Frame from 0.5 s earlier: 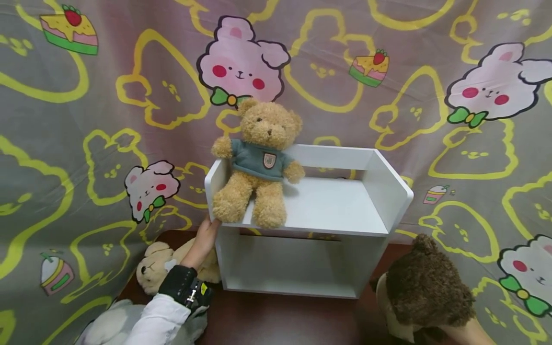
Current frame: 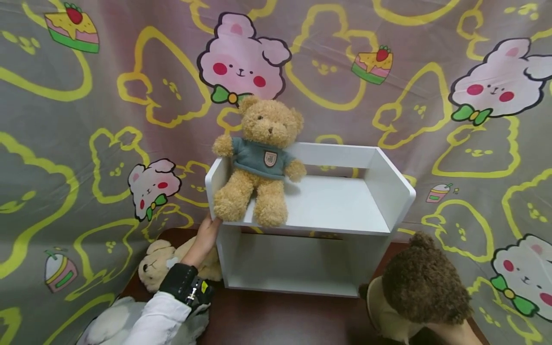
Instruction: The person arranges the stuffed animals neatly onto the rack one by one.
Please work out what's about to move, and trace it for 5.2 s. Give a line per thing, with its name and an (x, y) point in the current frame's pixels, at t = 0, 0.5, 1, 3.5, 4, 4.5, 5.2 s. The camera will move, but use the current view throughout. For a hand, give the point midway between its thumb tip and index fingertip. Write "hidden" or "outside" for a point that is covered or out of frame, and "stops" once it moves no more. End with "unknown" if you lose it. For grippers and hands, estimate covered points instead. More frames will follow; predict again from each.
dark brown teddy bear in a tan sweater: hidden hidden (399, 294) hidden (415, 217) (398, 197) (379, 175)

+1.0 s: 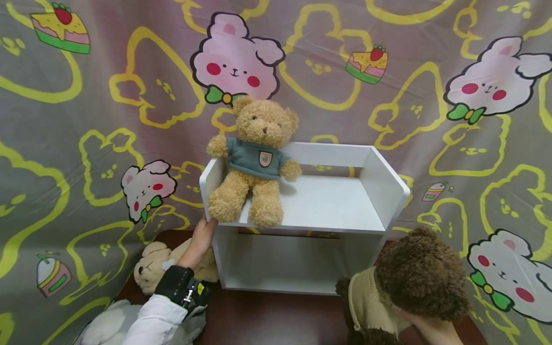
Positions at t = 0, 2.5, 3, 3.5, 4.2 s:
dark brown teddy bear in a tan sweater: (395, 293) hidden (409, 216) (392, 197) (373, 175)

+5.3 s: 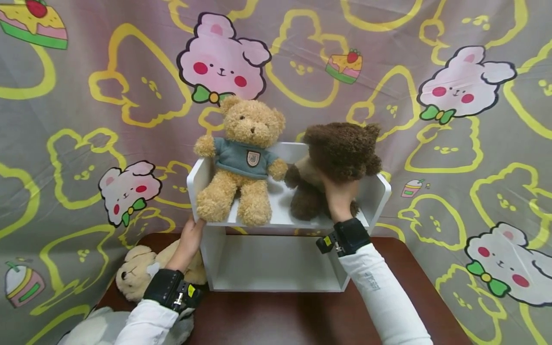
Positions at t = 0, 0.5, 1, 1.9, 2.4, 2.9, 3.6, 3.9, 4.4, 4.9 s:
dark brown teddy bear in a tan sweater: (332, 169) (329, 166) (326, 161) (322, 161) stops
right hand: (333, 162) (330, 162) (330, 162) (334, 165) (329, 166) (317, 173) (297, 208) (290, 227) (288, 249) (293, 263)

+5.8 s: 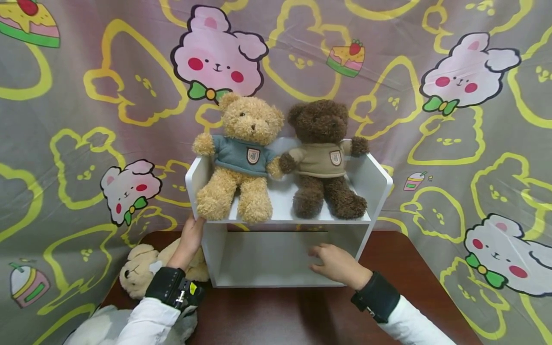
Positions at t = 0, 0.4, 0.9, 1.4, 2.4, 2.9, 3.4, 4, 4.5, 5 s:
right hand: (310, 263) (322, 257) (337, 251) (357, 239) (374, 221) (371, 214) stops

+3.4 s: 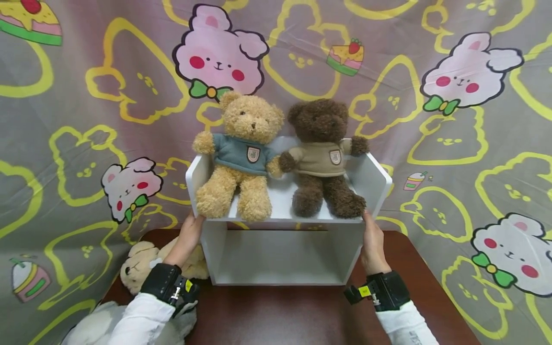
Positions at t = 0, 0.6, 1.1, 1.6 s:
left hand: (203, 202) (204, 209) (200, 226) (185, 260)

